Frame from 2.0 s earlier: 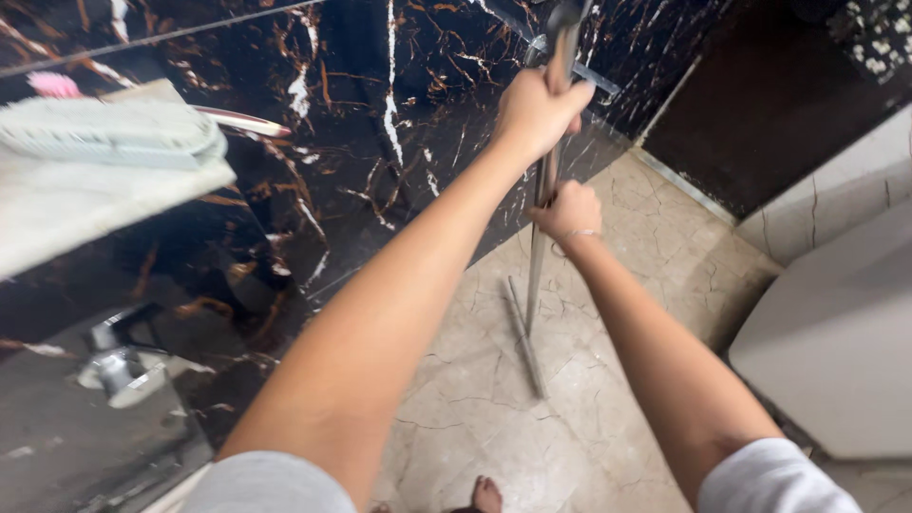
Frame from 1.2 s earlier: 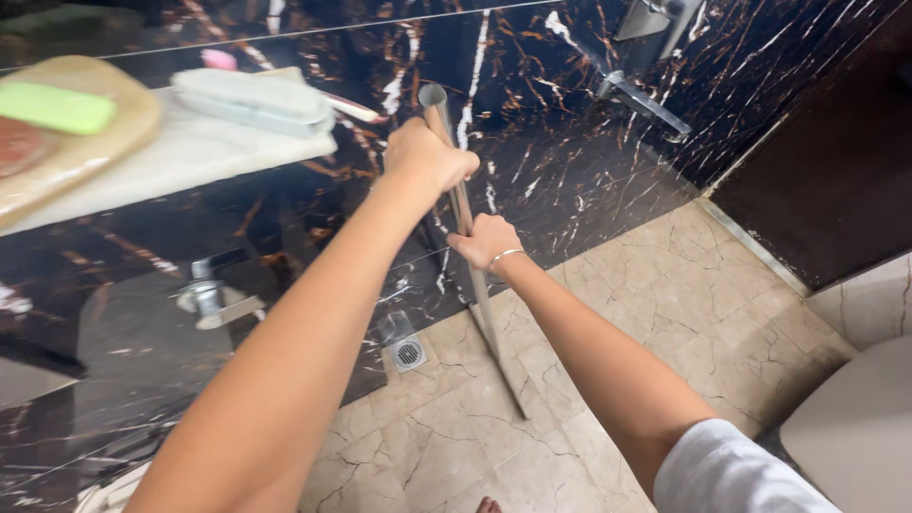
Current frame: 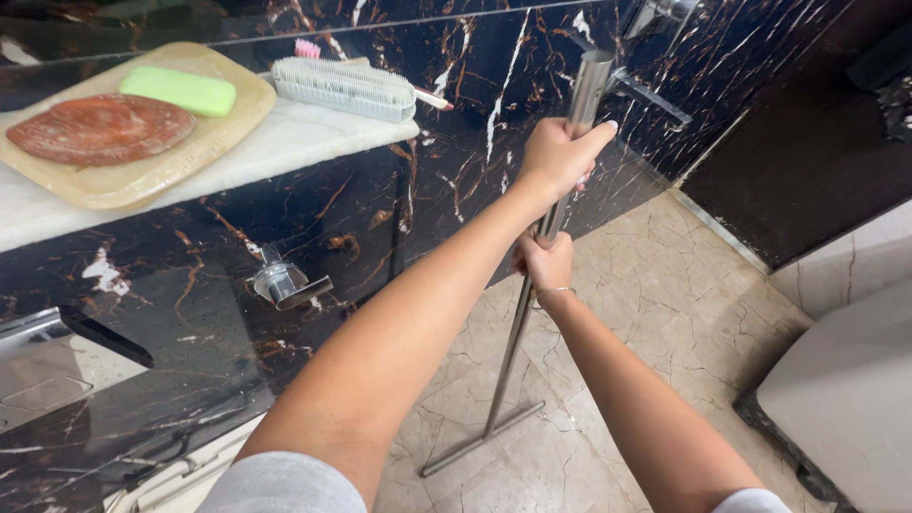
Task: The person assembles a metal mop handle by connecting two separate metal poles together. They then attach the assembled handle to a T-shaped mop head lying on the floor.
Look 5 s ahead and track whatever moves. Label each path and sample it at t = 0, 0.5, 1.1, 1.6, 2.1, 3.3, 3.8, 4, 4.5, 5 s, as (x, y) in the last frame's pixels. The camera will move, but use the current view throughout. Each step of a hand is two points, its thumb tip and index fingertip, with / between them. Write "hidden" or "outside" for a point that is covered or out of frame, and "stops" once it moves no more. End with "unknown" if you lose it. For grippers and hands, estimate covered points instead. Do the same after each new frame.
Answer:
long-handled metal floor squeegee: (530, 282) (519, 262) (514, 203) (538, 190) (540, 244) (502, 112) (575, 188) (582, 195) (563, 203) (564, 167)
left hand: (612, 121)/(585, 154) (564, 81)/(554, 108) (557, 34)/(544, 60) (607, 26)/(586, 53) (628, 58)/(598, 89) (547, 120)/(532, 137) (615, 57)/(595, 85) (610, 44)/(586, 88) (562, 54)/(552, 76) (582, 27)/(574, 39)
right hand: (521, 231)/(519, 252) (502, 195)/(505, 210) (486, 137)/(490, 151) (512, 135)/(519, 154) (494, 185)/(507, 205) (462, 215)/(454, 214) (528, 161)/(532, 162) (531, 167)/(535, 168) (489, 161)/(484, 161) (491, 134)/(494, 134)

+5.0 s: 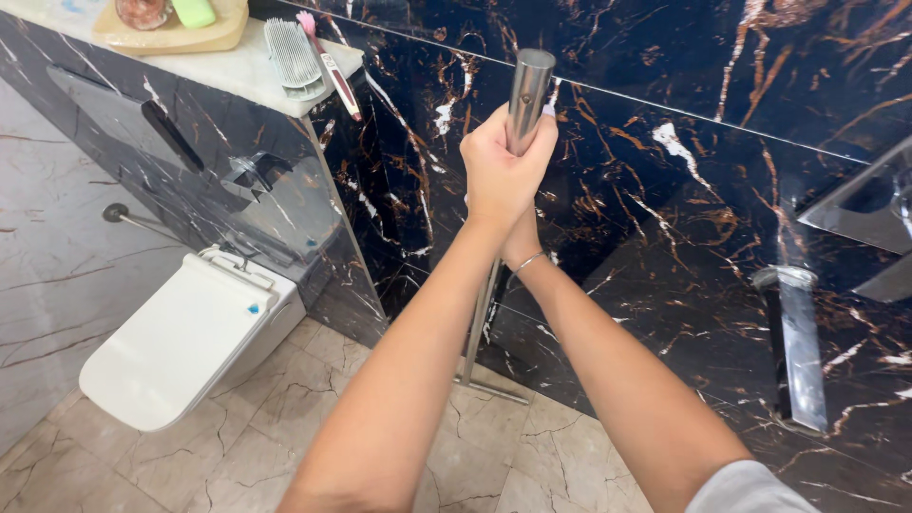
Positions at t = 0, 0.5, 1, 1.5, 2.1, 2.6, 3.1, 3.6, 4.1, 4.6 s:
long-handled metal floor squeegee: (490, 281) (588, 294) (547, 339) (373, 302) (477, 395) outside (579, 473) (292, 389) outside outside
left hand: (557, 115)/(548, 129) (699, 152)/(670, 186) (649, 163)/(642, 188) (348, 117)/(354, 149) (623, 268)/(594, 287) outside (581, 459)/(554, 463) (205, 314)/(195, 313) outside outside
right hand: (476, 195)/(481, 198) (594, 250)/(599, 230) (566, 295)/(585, 309) (381, 258)/(406, 267) (498, 347)/(520, 341) outside (578, 474)/(600, 482) (309, 365)/(337, 350) outside outside

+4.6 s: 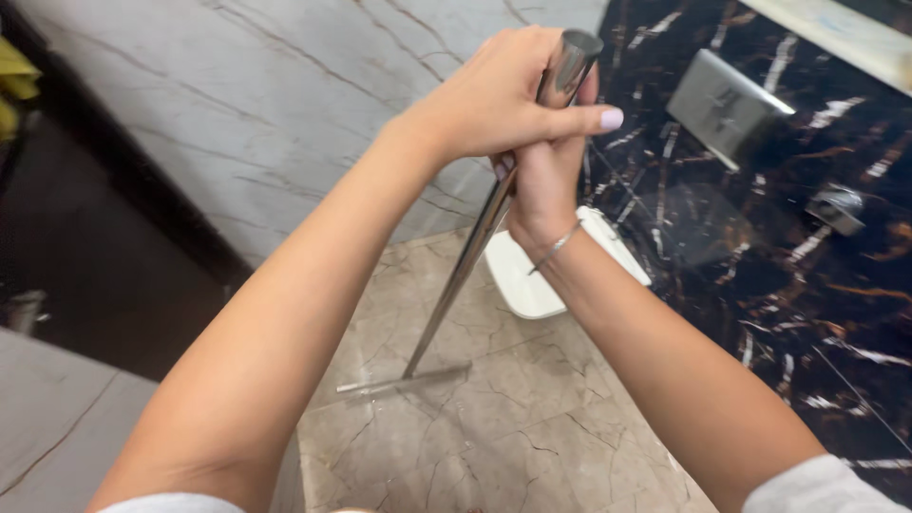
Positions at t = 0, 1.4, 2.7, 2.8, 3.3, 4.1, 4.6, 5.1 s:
long-handled metal floor squeegee: (480, 235) (862, 303) (835, 413) (892, 455) outside outside outside outside
left hand: (606, 126)/(573, 83) (826, 326)/(791, 321) (776, 410)/(757, 394) (820, 444)/(798, 425) outside (859, 478)/(821, 454) outside outside
right hand: (512, 109)/(539, 90) outside outside outside outside outside outside outside

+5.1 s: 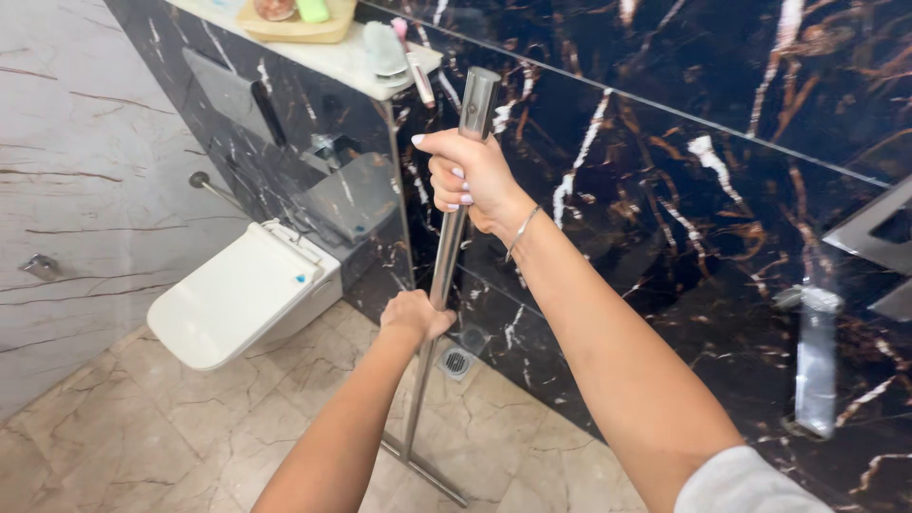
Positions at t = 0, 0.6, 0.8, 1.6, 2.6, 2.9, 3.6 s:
long-handled metal floor squeegee: (440, 285) (466, 253) (487, 240) (474, 255) (448, 218) (439, 213) (430, 226)
left hand: (454, 313)/(430, 307) (493, 287)/(484, 282) (522, 275)/(512, 270) (506, 263)/(496, 235) (462, 185)/(448, 164) (474, 170)/(467, 144) (837, 102)/(890, 32)
right hand: (423, 138)/(467, 164) (493, 113)/(525, 134) (501, 110)/(534, 131) (495, 129)/(512, 117) (502, 192)/(525, 163) (511, 188)/(533, 161) outside

